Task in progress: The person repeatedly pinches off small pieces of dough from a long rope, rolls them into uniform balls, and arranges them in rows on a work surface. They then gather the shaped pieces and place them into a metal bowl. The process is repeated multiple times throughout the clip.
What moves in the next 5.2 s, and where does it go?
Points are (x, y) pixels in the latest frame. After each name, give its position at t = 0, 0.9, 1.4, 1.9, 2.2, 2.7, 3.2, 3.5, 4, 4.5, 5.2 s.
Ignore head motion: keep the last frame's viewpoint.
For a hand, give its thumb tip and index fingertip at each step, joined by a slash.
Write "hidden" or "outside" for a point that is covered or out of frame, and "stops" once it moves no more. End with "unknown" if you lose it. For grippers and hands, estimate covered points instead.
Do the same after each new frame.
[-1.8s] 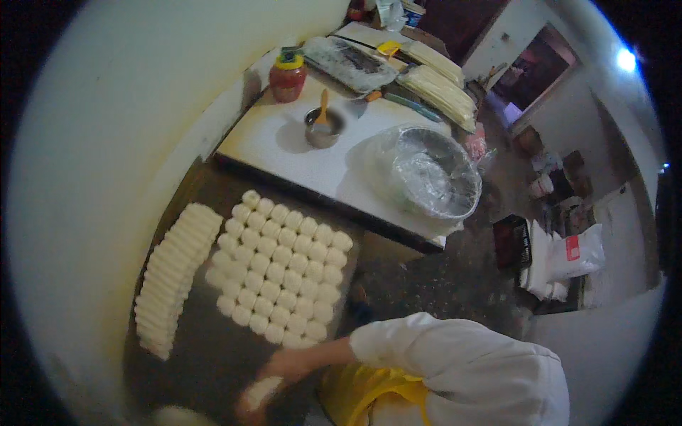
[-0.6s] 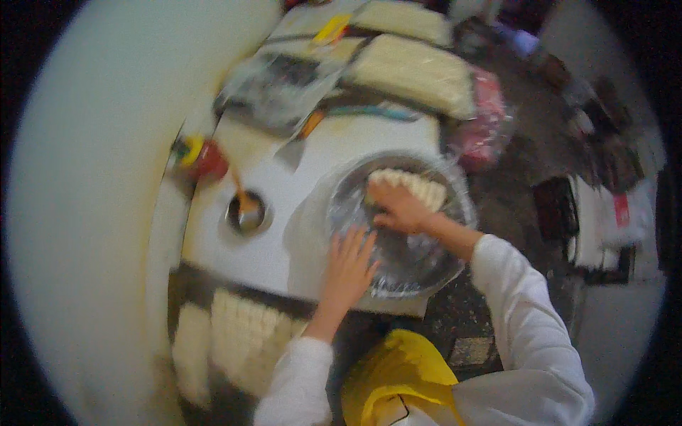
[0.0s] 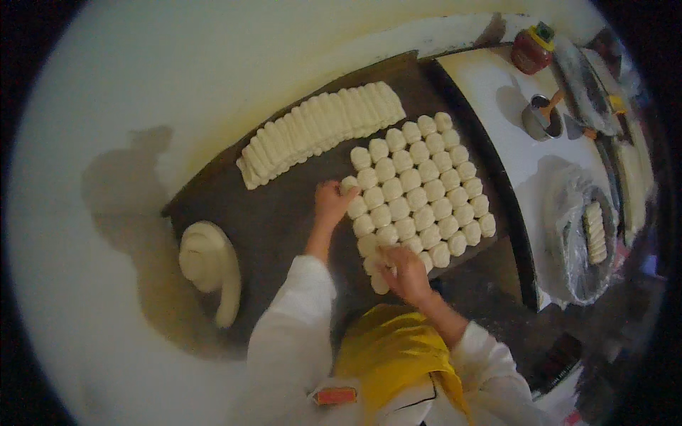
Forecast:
small dough piece: (348, 186) (298, 285) (300, 269) (322, 268) stops
small dough piece: (386, 259) (346, 266) (347, 263) (330, 266) stops
small dough piece: hidden (389, 221) (389, 221) (389, 221) (389, 221) (318, 255) (308, 295) (310, 284) (314, 266) (316, 272) (316, 272)
small dough piece: hidden (395, 240) (395, 240) (395, 240) (395, 240) (385, 244) (367, 250) (357, 253) (340, 258) stops
small dough piece: hidden hidden hidden (392, 260) (392, 260) (392, 260) (392, 260) (392, 260) (392, 260) (403, 267) (304, 288)
small dough piece: hidden hidden hidden (398, 277) (398, 277) (398, 277) (398, 277) (398, 277) (398, 277) (430, 266) (358, 263)
left hand: (355, 193)/(338, 188) (305, 286)/(298, 280) (312, 266)/(298, 247) (321, 268)/(314, 258) (330, 248)/(319, 235) (324, 253)/(322, 244) (312, 294)/(298, 277) (308, 260)/(288, 242) (320, 262)/(306, 254) (413, 266)/(404, 256) (312, 281)/(296, 263)
right hand: (380, 263)/(384, 246) (330, 271)/(336, 254) (339, 268)/(327, 246) (325, 265)/(330, 252) (354, 253)/(358, 239) (380, 247)/(380, 233) (350, 278)/(345, 253) (343, 246)/(336, 218) (342, 259)/(347, 244) (411, 283)/(415, 269) (360, 254)/(353, 225)

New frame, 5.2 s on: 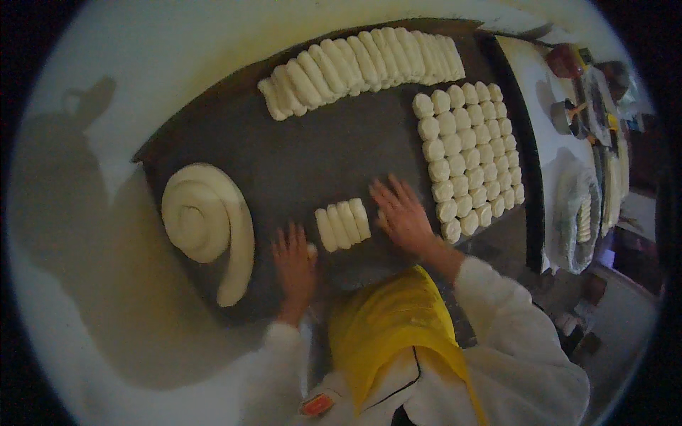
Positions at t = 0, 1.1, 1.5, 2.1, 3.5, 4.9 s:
small dough piece: (309, 250) (317, 230) stops
small dough piece: (382, 220) (369, 213) stops
small dough piece: (423, 105) (423, 105) (396, 118) (302, 263) (309, 235) (309, 235)
small dough piece: (428, 129) (428, 129) (408, 135) hidden hidden (377, 209)
small dough piece: (433, 150) (433, 150) (433, 150) (433, 150) (418, 169) (292, 227)
small dough piece: (438, 170) (438, 170) (438, 170) (438, 170) hidden (378, 197)
left hand: (311, 240)/(293, 218) (355, 157)/(344, 149) (395, 120)/(383, 107) (301, 259)/(288, 244) (411, 172)/(406, 159) (299, 224)/(284, 217)
right hand: (374, 209)/(370, 176) (404, 168)/(407, 155) (408, 139)/(413, 123) (387, 221)/(388, 195) (420, 177)/(426, 165) (374, 205)/(378, 197)

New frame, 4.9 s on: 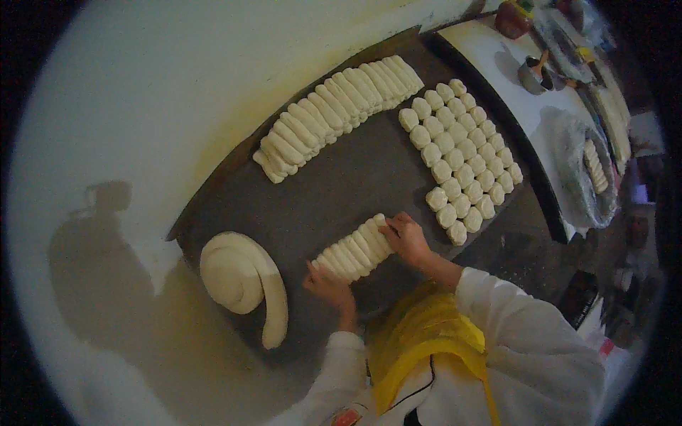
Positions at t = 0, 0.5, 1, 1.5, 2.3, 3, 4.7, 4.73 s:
small dough piece: (350, 255) (350, 255) (350, 255) (350, 255) (354, 256) (373, 252) (585, 175) (584, 175)
small dough piece: (357, 250) (357, 250) (357, 250) (357, 250) (363, 251) (383, 246) hidden hidden
small dough piece: (341, 259) (341, 259) (341, 259) (341, 259) (347, 260) (364, 259) (584, 169) (583, 169)
small dough piece: (334, 263) (334, 263) (334, 263) (334, 263) hidden hidden (580, 163) (579, 163)
small dough piece: (326, 267) (326, 267) (326, 267) (326, 267) hidden hidden (579, 156) (578, 156)
small dough piece: (317, 268) (320, 277) (320, 277) (320, 277) hidden hidden (577, 150) (576, 150)
small dough piece: (436, 198) (433, 198) hidden hidden hidden hidden (574, 143) (573, 143)
small dough piece: (445, 216) (439, 226) (433, 236) hidden hidden (412, 220) hidden hidden
left hand: (322, 265)/(310, 262) (420, 206)/(413, 197) (330, 285)/(327, 280) (326, 299)/(306, 286) (344, 262)/(325, 248) (362, 284)/(356, 257) (570, 196)/(576, 182) (570, 200)/(576, 187)
right hand: (382, 231)/(384, 223) (439, 223)/(447, 204) (417, 224)/(412, 216) (387, 193)/(380, 165) (374, 242)/(367, 226) (401, 265)/(380, 249) (577, 194)/(586, 174) (576, 192)/(585, 172)

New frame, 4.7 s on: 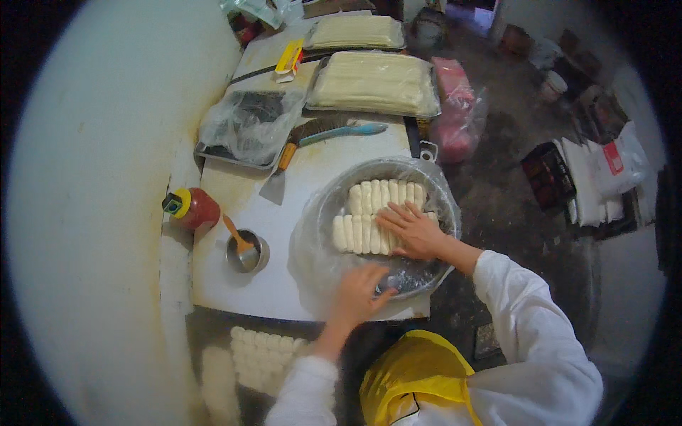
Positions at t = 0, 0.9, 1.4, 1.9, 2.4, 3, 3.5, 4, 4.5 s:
small dough piece: hidden hidden hidden (336, 402) (328, 421) outside outside (308, 423) outside
small dough piece: (245, 378) (245, 378) (245, 378) (245, 378) (247, 369) (296, 410) (302, 414) (308, 417) (304, 420)
left hand: (389, 291)/(383, 270) (378, 301)/(376, 292) (362, 277)/(358, 264) (320, 403)/(315, 403) (325, 419)/(321, 418) outside (301, 423)/(282, 422) (308, 423)/(301, 420) (270, 372)/(260, 373)
right hand: (397, 256)/(385, 222) (362, 275)/(356, 268) (398, 256)/(389, 225) (344, 406)/(331, 402) (252, 371)/(243, 360) (301, 413)/(297, 405) (302, 415)/(284, 411) (310, 417)/(305, 410) (282, 378)/(272, 371)

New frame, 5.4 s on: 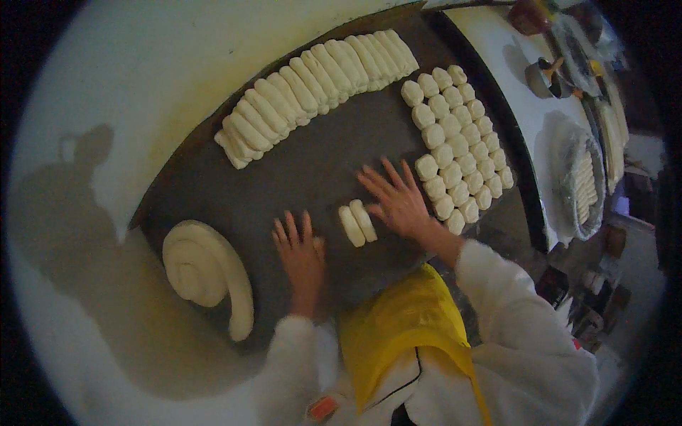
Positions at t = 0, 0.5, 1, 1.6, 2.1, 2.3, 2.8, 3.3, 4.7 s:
small dough piece: (319, 245) (311, 237) (344, 230) stops
small dough piece: hidden (393, 202) (376, 215) stops
small dough piece: (426, 167) (426, 167) (424, 166) (287, 246) (302, 222) (316, 254) (326, 224) (335, 232) (335, 232)
small dough piece: (435, 187) (435, 187) (432, 184) (415, 199) (400, 212) (394, 218) (376, 202) (379, 208) (379, 208)
small dough piece: (444, 207) (444, 207) (444, 207) (444, 207) (444, 207) (444, 207) (444, 207) (435, 224) (326, 231)
small dough piece: (455, 223) (455, 223) (455, 223) (455, 223) (455, 223) (455, 223) (455, 223) hidden (391, 198)
left hand: (319, 232)/(300, 208) (321, 243)/(302, 231) (408, 177)/(397, 162) (295, 229)/(298, 229) (295, 208)/(268, 190) (317, 252)/(297, 234) (328, 227)/(311, 215) (430, 222)/(427, 209) (324, 232)/(304, 225)
right hand: (369, 205)/(365, 167) (394, 216)/(396, 205) (427, 187)/(433, 175) (390, 184)/(392, 192) (364, 169)/(363, 136) (399, 220)/(389, 197) (374, 214)/(373, 199) (435, 230)/(442, 214) (392, 204)/(394, 188)

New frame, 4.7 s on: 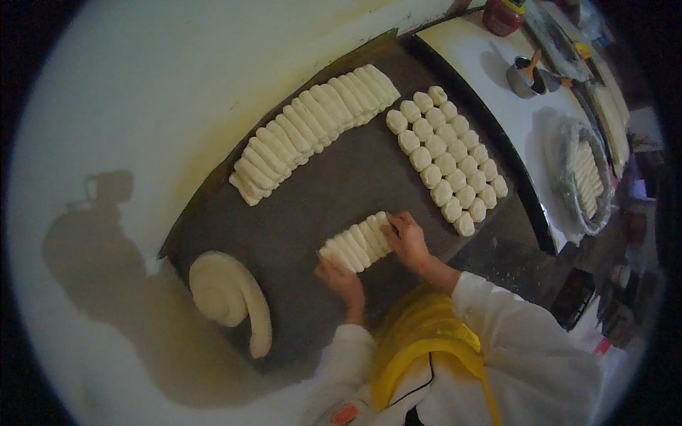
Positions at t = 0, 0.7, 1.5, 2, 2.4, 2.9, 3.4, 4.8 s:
small dough piece: (355, 246) (359, 274) (363, 273) (583, 216) (580, 193) (562, 197) hidden hidden
small dough piece: (362, 242) hidden hidden (568, 221) (563, 200) (550, 207) hidden hidden
small dough piece: (346, 251) hidden hidden (566, 209) (564, 184) (548, 191) hidden hidden
small dough piece: (370, 237) hidden hidden hidden (568, 207) (555, 215) hidden hidden
small dough piece: (338, 256) hidden hidden hidden (562, 175) (545, 183) hidden hidden
small dough piece: (377, 232) hidden hidden hidden (569, 214) hidden hidden hidden
wooden-handled pastry brush: (530, 70) (530, 70) (530, 70) (530, 70) (530, 70) (530, 70) (530, 70) (563, 96)
left hand: (329, 258)/(313, 253) (362, 285)/(354, 266) (361, 285)/(356, 265) (555, 206)/(577, 201) (562, 184)/(569, 169) (546, 170)/(543, 160) (550, 165)/(556, 159) (497, 85)/(486, 75)
right hand: (388, 228)/(390, 213) (374, 281)/(356, 261) (377, 281)/(365, 263) (565, 230)/(580, 210) (566, 200)/(575, 178) (561, 198)/(560, 182) (546, 191)/(555, 166) (565, 96)/(558, 99)

